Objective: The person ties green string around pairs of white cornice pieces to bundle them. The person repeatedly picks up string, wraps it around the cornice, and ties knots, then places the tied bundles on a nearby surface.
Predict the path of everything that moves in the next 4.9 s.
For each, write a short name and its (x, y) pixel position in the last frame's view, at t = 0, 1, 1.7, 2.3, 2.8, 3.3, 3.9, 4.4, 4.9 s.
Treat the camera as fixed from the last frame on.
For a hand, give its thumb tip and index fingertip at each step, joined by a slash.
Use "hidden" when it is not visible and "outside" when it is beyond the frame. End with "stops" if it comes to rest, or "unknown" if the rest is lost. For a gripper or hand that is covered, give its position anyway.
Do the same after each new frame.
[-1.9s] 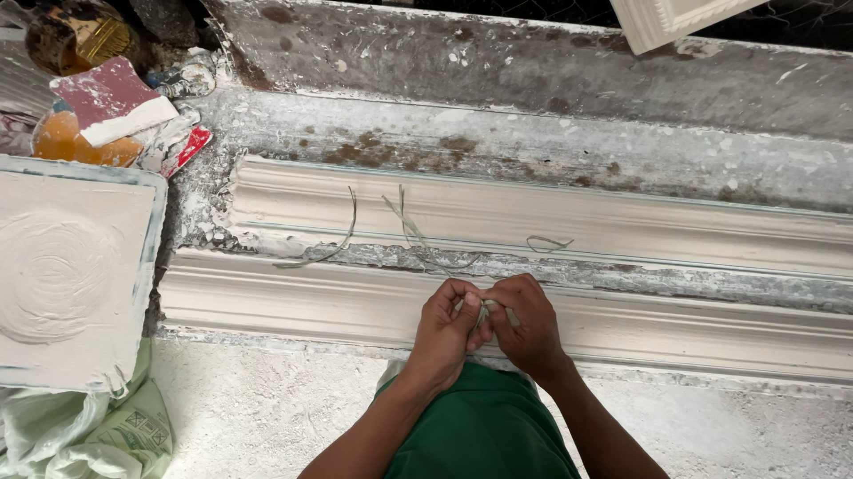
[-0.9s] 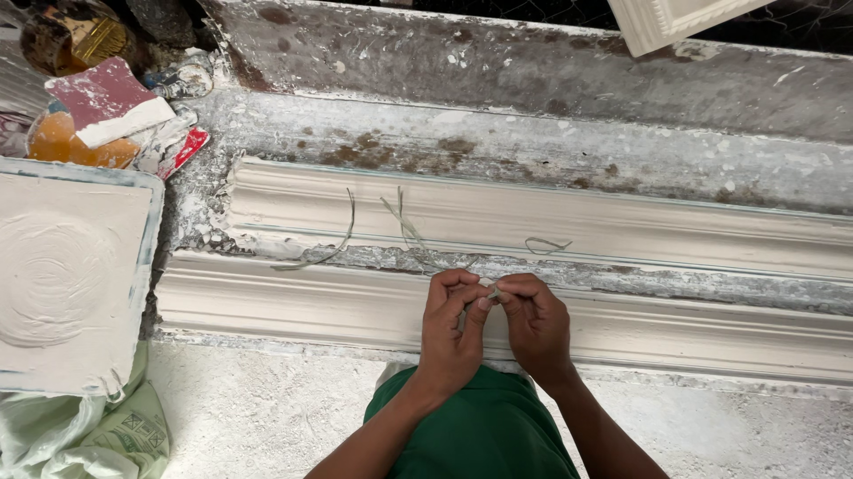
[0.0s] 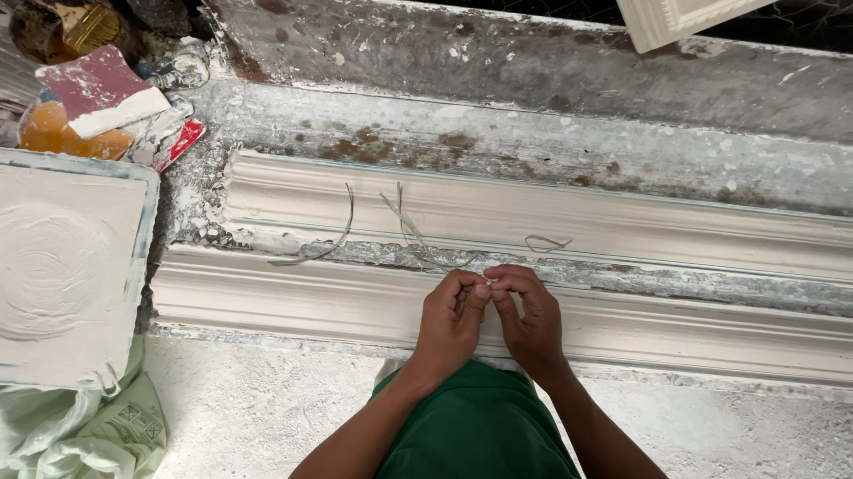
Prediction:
green string: (488, 282) (504, 279) (509, 298) (487, 282) (489, 294) (509, 301) (478, 299) (508, 303) (524, 302)
left hand: (487, 288)/(489, 289) (502, 287)/(492, 271) (494, 294)/(477, 324) (459, 277)/(471, 278) (480, 289)/(489, 287) (478, 302)/(495, 315) (460, 279)/(465, 277) (497, 318)/(504, 317) (489, 310)/(506, 311)
right hand: (494, 292)/(493, 285) (535, 269)/(534, 263) (535, 289)/(536, 311) (526, 286)/(517, 284) (510, 317)/(513, 325) (538, 295)/(536, 300) (502, 311)/(502, 315) (527, 301)/(528, 306) (542, 296)/(546, 298)

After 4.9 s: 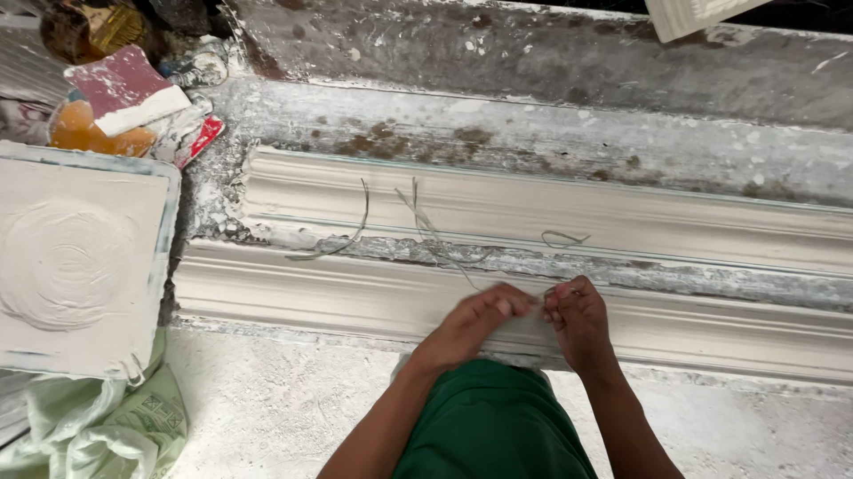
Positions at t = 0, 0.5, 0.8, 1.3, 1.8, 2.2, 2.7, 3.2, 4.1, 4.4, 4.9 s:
green string: (541, 298) (531, 308) (488, 312) (512, 298) (491, 298) (500, 280) (564, 239) stops
green string: (431, 232) (431, 232) (431, 232) (431, 232) (431, 232) (431, 232) (431, 232) (434, 234) (520, 268) stops
left hand: (506, 306)/(523, 307) (516, 307)/(509, 309) (444, 251)/(437, 242) (485, 292)/(503, 315) (488, 272)/(475, 279) (483, 281)/(475, 265) (475, 268)/(472, 268) (463, 269)/(466, 263) (502, 295)/(504, 293) (497, 285)/(501, 287) (506, 286)/(508, 291)
right hand: (559, 292)/(563, 294) (545, 301)/(549, 305) (521, 325)/(528, 327) (550, 293)/(549, 297) (511, 310)/(515, 314) (528, 288)/(524, 293) (595, 236)/(585, 232) (589, 254)/(604, 240) (533, 260)/(518, 270) (524, 264)/(495, 269) (515, 270)/(500, 280)

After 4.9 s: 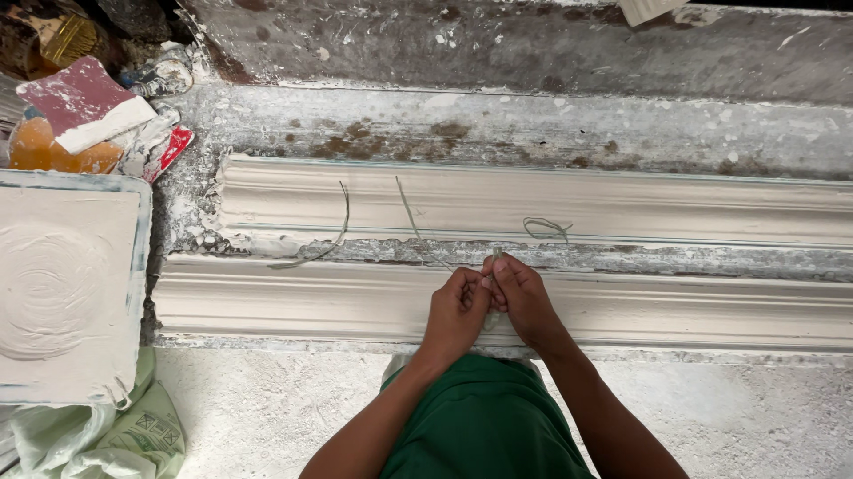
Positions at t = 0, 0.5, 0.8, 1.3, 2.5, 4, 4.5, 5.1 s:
green string: (496, 266) (482, 297) (516, 271) (528, 255) (637, 272) (538, 181) (533, 183) (515, 198)
left hand: (491, 280)/(493, 285) (467, 309)/(481, 297) (460, 275)/(462, 272) (495, 292)/(495, 292) (617, 288)/(621, 282) (523, 189)/(523, 192) (517, 190)/(518, 195) (500, 205)/(502, 207)
right hand: (499, 262)/(484, 274) (489, 305)/(486, 315) (536, 261)/(520, 249) (506, 278)/(488, 277) (607, 285)/(603, 289) (582, 122)/(586, 112) (526, 84)/(519, 95) (549, 139)/(547, 124)

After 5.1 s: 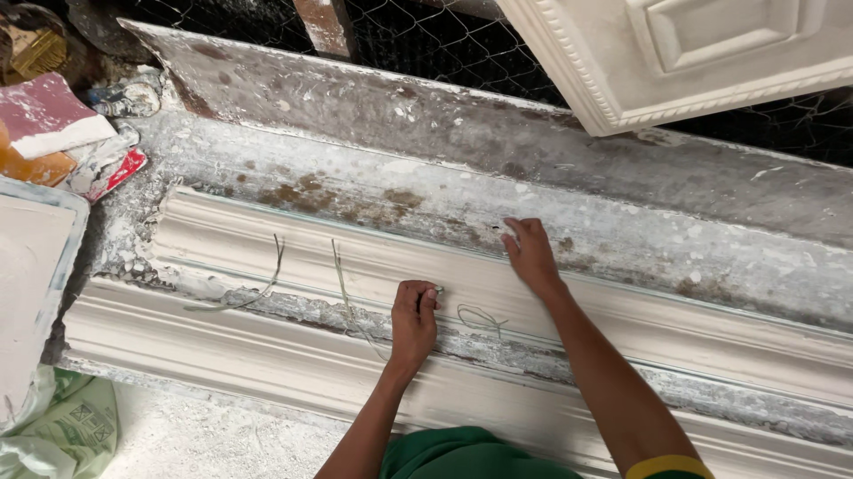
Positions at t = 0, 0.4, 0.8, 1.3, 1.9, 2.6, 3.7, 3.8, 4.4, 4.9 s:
green string: (439, 290) (450, 286) (444, 281) (441, 292) (455, 329) (392, 334) (363, 345) (364, 344) (368, 322) (372, 358)
left hand: (431, 289)/(436, 289) (443, 285)/(446, 285) (436, 280)/(440, 280) (432, 294)/(436, 294) (447, 331)/(455, 334) (381, 338)/(393, 335) (355, 357)/(358, 345) (357, 356)/(361, 341) (345, 334)/(357, 331) (339, 354)/(336, 381)
right hand: (498, 227)/(500, 210) (486, 223)/(488, 219) (473, 77)/(474, 65) (461, 309)/(462, 294) (460, 335)/(462, 322) (401, 336)/(397, 325) (382, 340)/(380, 330) (382, 342)/(379, 334) (381, 325)/(375, 317) (406, 347)/(406, 367)

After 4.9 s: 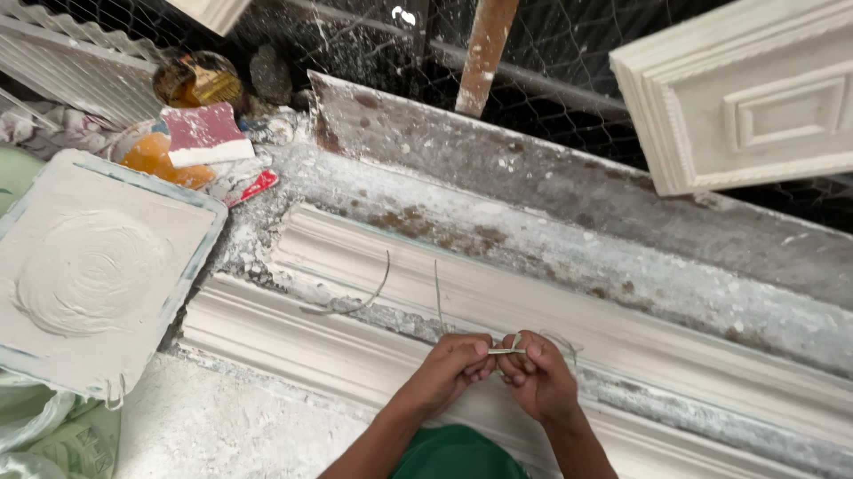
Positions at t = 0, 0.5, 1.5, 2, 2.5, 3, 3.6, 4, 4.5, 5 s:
green string: (507, 350) (491, 328) (517, 348) (517, 358) (529, 360) (489, 358) (520, 380) (490, 370) (517, 367) (526, 373)
left hand: (483, 342)/(475, 367) (471, 319)/(486, 324) (489, 360)/(508, 364) (498, 365)/(493, 365) (482, 347)/(498, 360) (477, 329)/(464, 334) (496, 385)/(505, 395) (477, 346)/(468, 346) (494, 367)/(486, 355) (500, 379)/(493, 380)
right hand: (536, 343)/(529, 363) (533, 326)/(522, 320) (536, 340)/(536, 347) (529, 352)/(533, 355) (542, 356)/(544, 360) (493, 382)/(502, 387) (535, 386)/(537, 389) (489, 395)/(492, 398) (534, 379)/(534, 383) (549, 376)/(544, 377)

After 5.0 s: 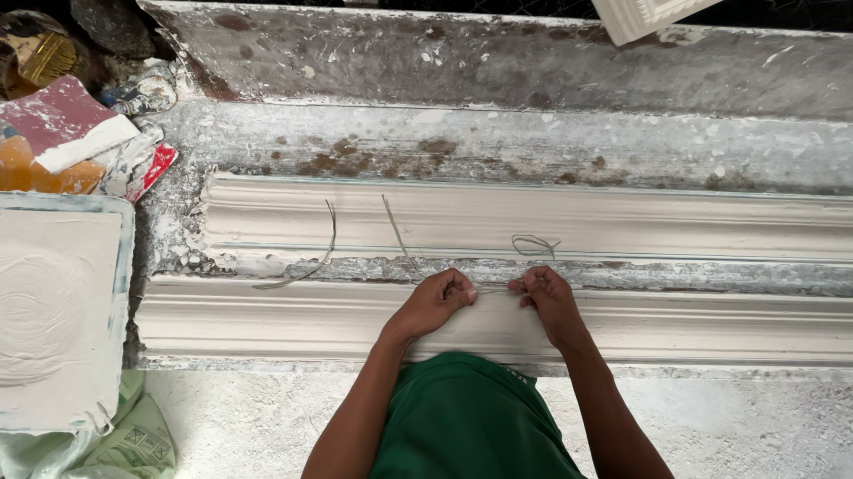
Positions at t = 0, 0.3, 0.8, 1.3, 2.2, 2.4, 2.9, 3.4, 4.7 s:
green string: (493, 286) (535, 250) (524, 254) stops
green string: (404, 249) (404, 249) (401, 253) (399, 254) (449, 295) (432, 301) (430, 296) (428, 276) outside
left hand: (475, 293)/(470, 295) (450, 269)/(453, 270) (416, 269)/(418, 249) (409, 270)/(411, 265) (416, 273)/(451, 296) (398, 261)/(424, 254) (387, 260)/(410, 270) (441, 273)/(456, 281) outside
right hand: (527, 274)/(522, 277) (558, 240)/(548, 240) (570, 242)/(582, 228) (499, 286)/(490, 283) (518, 240)/(497, 246) (512, 240)/(492, 249) (496, 248)/(488, 262) (463, 260)/(441, 259) (416, 430)/(403, 448)

